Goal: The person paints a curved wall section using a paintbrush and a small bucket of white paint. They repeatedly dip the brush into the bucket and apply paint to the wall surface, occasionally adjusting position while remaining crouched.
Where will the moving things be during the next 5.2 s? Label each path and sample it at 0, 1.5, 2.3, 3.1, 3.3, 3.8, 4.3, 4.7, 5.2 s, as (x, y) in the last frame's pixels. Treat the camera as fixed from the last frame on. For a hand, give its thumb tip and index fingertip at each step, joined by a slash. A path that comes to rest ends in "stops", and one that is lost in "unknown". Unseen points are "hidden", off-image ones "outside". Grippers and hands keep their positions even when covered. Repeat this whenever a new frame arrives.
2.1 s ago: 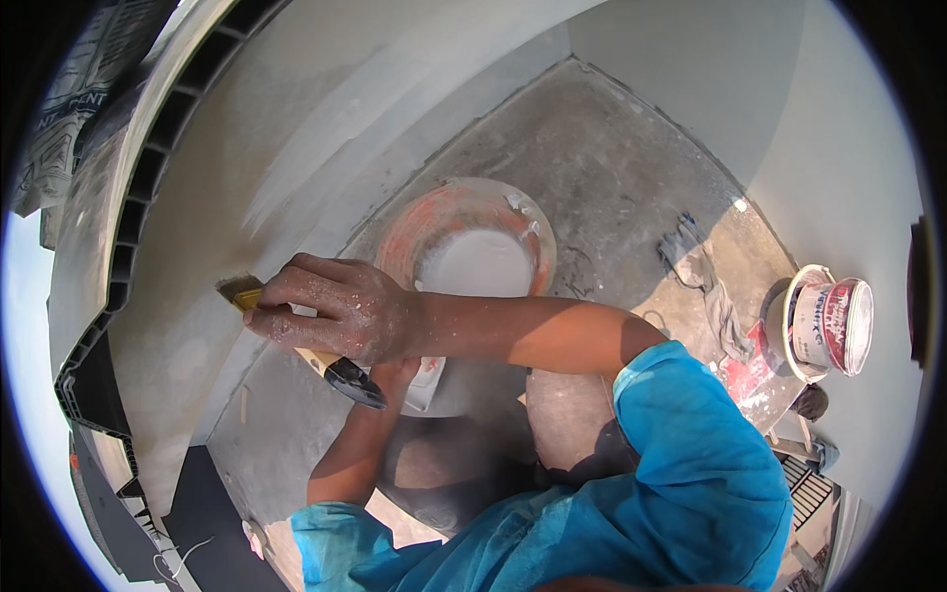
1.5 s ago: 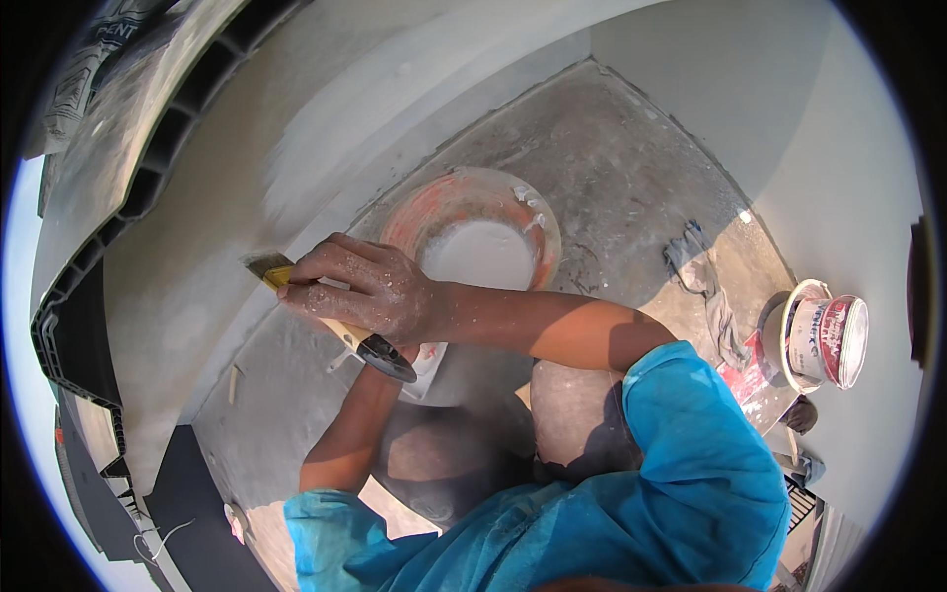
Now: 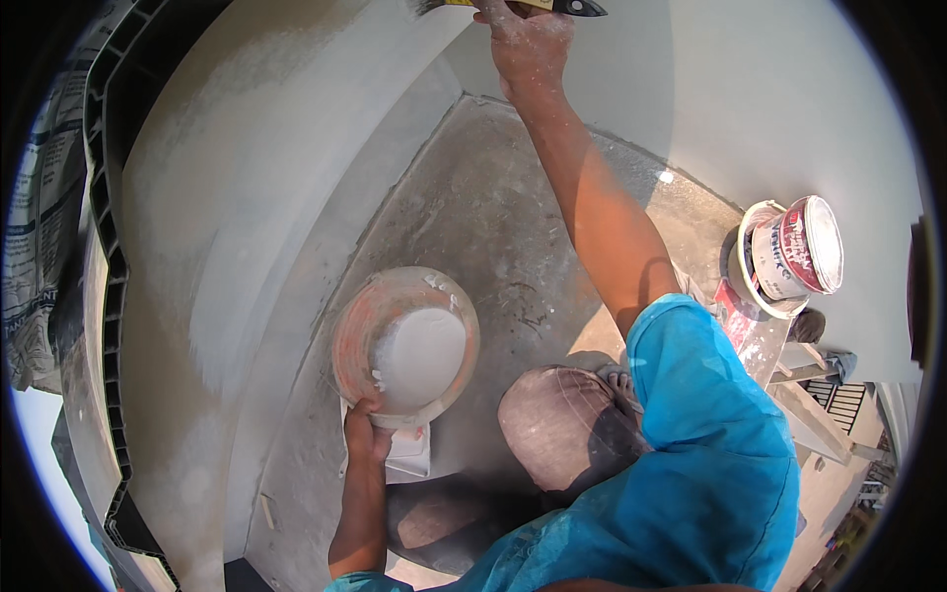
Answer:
wooden-handled paintbrush with gold ferrule: (511, 4) (499, 52) (359, 264) (297, 436) (351, 324) (330, 384) (350, 326) (343, 316) (363, 371)
small orange paint bucket: (405, 346) (409, 345) (409, 355) (431, 358) (423, 375) (359, 421) (352, 427) (358, 420) (387, 396)
left hand: (375, 402)/(371, 383) (378, 401)/(377, 386) (379, 406)/(377, 391) (387, 408)/(385, 386) (386, 416)/(385, 396) (341, 464)/(342, 449) (338, 478)/(338, 460) (338, 474)/(339, 453) (356, 448)/(343, 420)
right hand: outside (453, 44)/(462, 24) (330, 267)/(312, 263) (285, 434)/(274, 444) (325, 332)/(307, 336) (301, 398)/(305, 390) (309, 346)/(317, 331) (310, 315)/(310, 308) (372, 387)/(376, 371)

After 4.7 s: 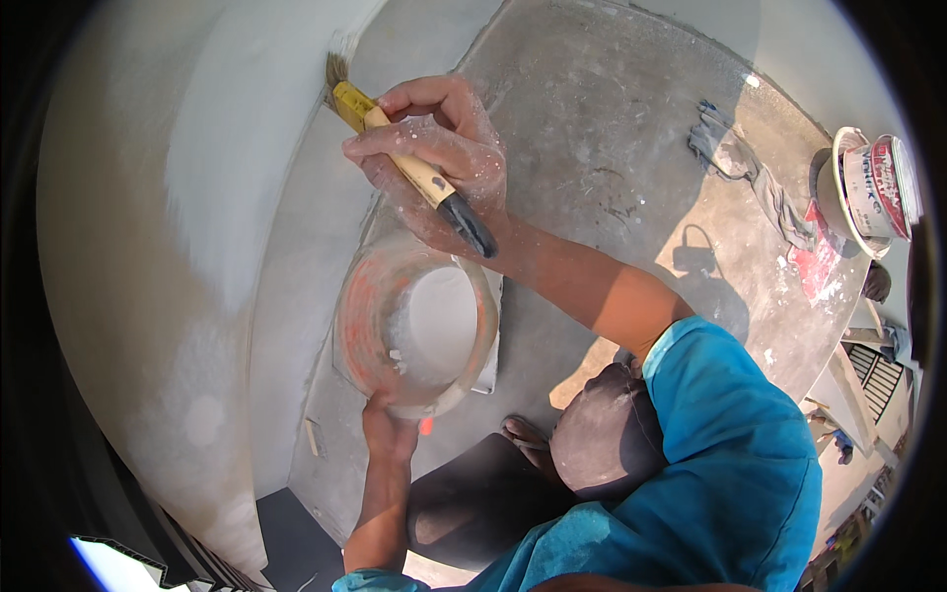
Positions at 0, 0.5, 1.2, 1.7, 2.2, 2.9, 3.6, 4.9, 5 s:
wooden-handled paintbrush with gold ferrule: (407, 157) (427, 256) (472, 223) (427, 232) (270, 161) outside (240, 179) (276, 421) (279, 385)
small orange paint bucket: (416, 324) (454, 292) (469, 276) (447, 259) (434, 281) (433, 310) (424, 320) (437, 314) (432, 321)
left hand: (390, 392)/(392, 366) (413, 358)/(398, 325) (425, 340)/(414, 308) (419, 329)/(405, 300) (408, 348)/(403, 323) (409, 386)/(410, 361) (402, 389)/(397, 367) (406, 394)/(400, 372) (406, 396)/(397, 367)
right hand: (357, 160)/(358, 144) (438, 276)/(443, 256) (461, 234)/(472, 221) (449, 179)/(442, 193) (213, 208)/(226, 152) outside (171, 187)/(154, 160) (271, 410)/(238, 422) (261, 391)/(229, 393)

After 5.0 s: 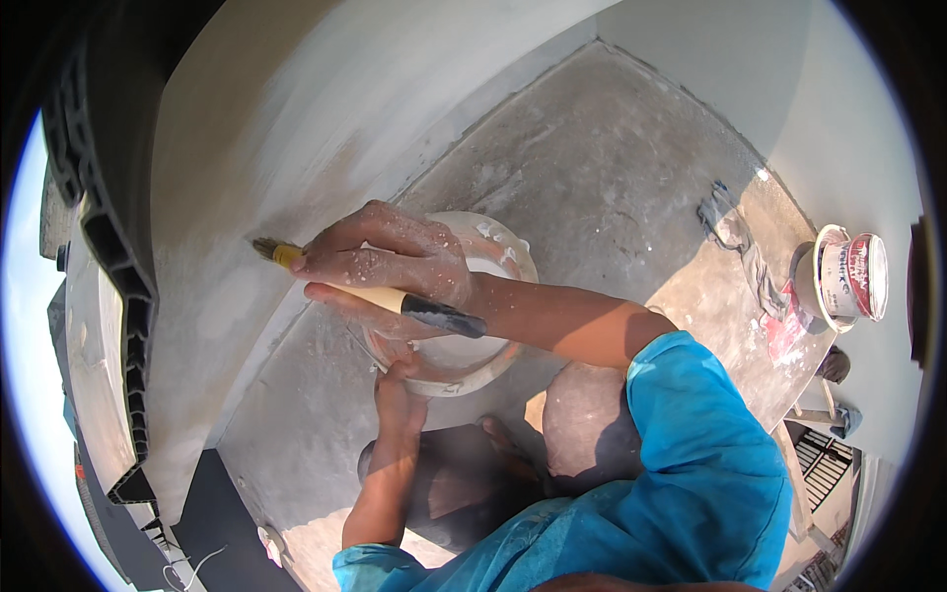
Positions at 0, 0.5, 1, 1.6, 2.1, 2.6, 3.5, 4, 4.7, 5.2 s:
wooden-handled paintbrush with gold ferrule: (360, 287) (343, 333) (340, 347) (362, 324) (368, 323) (349, 349) outside (422, 234) (494, 178) (543, 228)
small orange paint bucket: (453, 300) (457, 298) (451, 300) (445, 300) (448, 299) (449, 296) (452, 300) (449, 306) (454, 302) (500, 285)
left hand: (410, 367)/(402, 339) (408, 364)/(404, 344) (404, 370)/(403, 352) (405, 366)/(398, 344) (407, 365)/(400, 345) (403, 360)/(400, 341) (411, 356)/(408, 338) (411, 352)/(410, 334) (411, 358)/(405, 331) (451, 332)/(437, 304)
right hand: (323, 294)/(298, 277) (329, 330)/(302, 339) (332, 357)/(314, 367) (351, 337)/(333, 346) (354, 325)/(339, 326) (340, 346)/(326, 339) outside (377, 248)/(371, 234) (446, 185)/(449, 171) (532, 247)/(544, 232)

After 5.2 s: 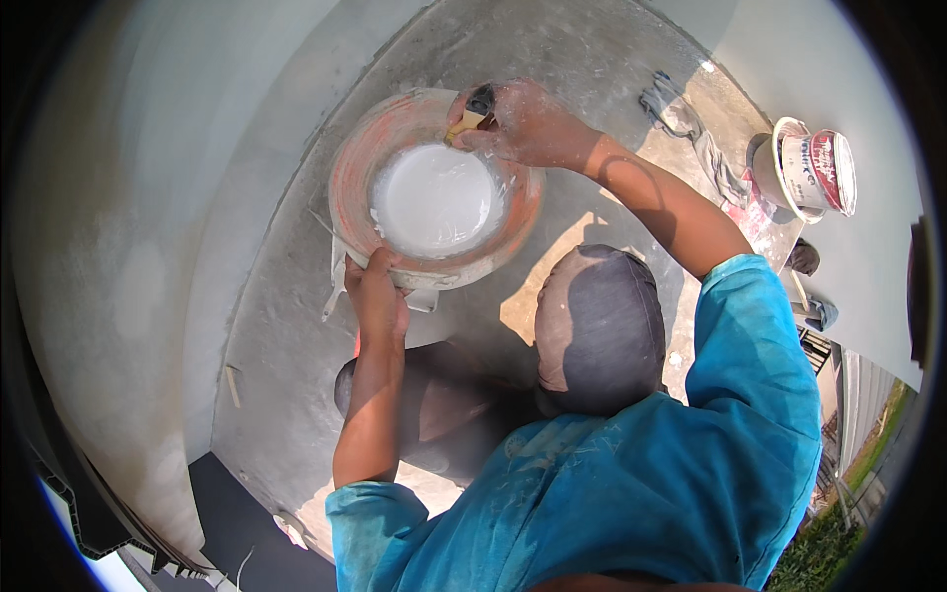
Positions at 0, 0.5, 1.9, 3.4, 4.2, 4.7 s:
wooden-handled paintbrush with gold ferrule: (471, 118) (468, 127) outside hidden hidden hidden
small orange paint bucket: (435, 189) (455, 182) (410, 178) (403, 203) (485, 165) (511, 171)
left hand: (391, 249)/(372, 224) (413, 239)/(395, 212) (369, 254)/(355, 229) (386, 262)/(377, 247) (465, 218)/(439, 204) (491, 228)/(469, 208)
right hand: (461, 140)/(472, 123) (461, 143)/(475, 127) outside unknown

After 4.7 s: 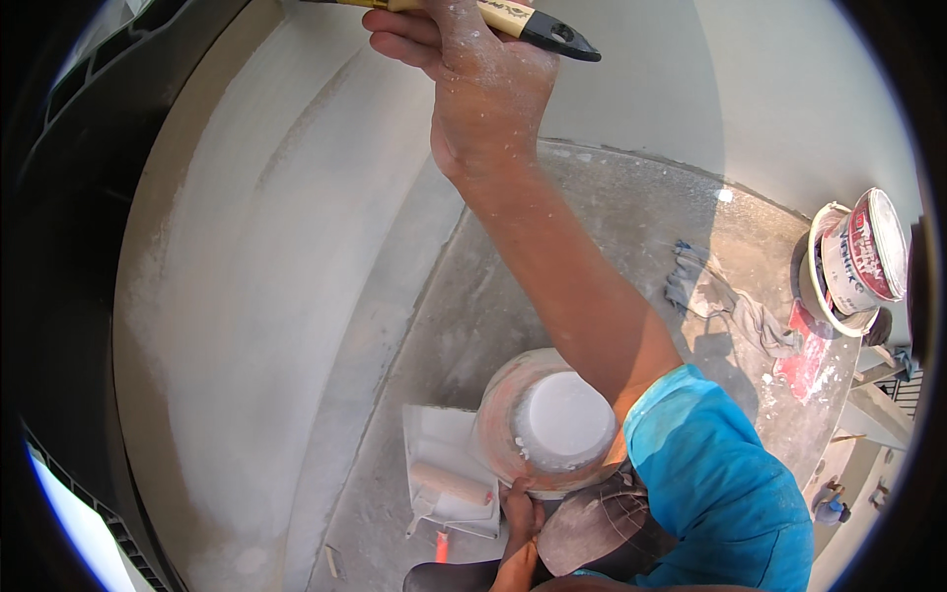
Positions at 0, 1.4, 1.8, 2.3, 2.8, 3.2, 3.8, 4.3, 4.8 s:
wooden-handled paintbrush with gold ferrule: (451, 7) (400, 46) (375, 82) (337, 137) (291, 325) (426, 27) (380, 42) (297, 258) (579, 4)
right hand: outside (358, 14)/(370, 35) (310, 60)/(333, 78) (263, 125)/(305, 130) (229, 266)/(253, 266) outside/(409, 2) (354, 31)/outside (258, 251)/(245, 220) outside

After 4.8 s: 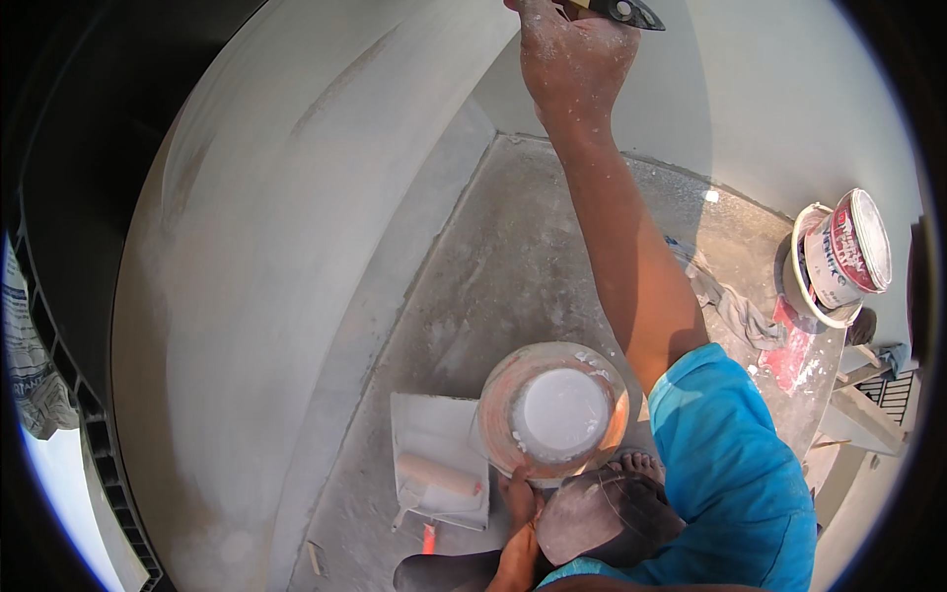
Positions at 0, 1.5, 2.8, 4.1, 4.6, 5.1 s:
wooden-handled paintbrush with gold ferrule: (584, 4) (478, 96) (572, 343) (506, 354) (271, 411) (247, 380)
small orange paint bucket: (553, 413) (546, 416) (517, 426) stops
left hand: (533, 475)/(515, 454) (531, 468)/(523, 458) (545, 424)/(530, 409) (529, 414)/(529, 422) (434, 553)/(440, 547) (431, 567)/(436, 558)
right hand: outside (438, 98)/(448, 71) (567, 353)/(567, 338) (542, 319)/(520, 323) (255, 423)/(254, 378) (225, 392)/(227, 356)

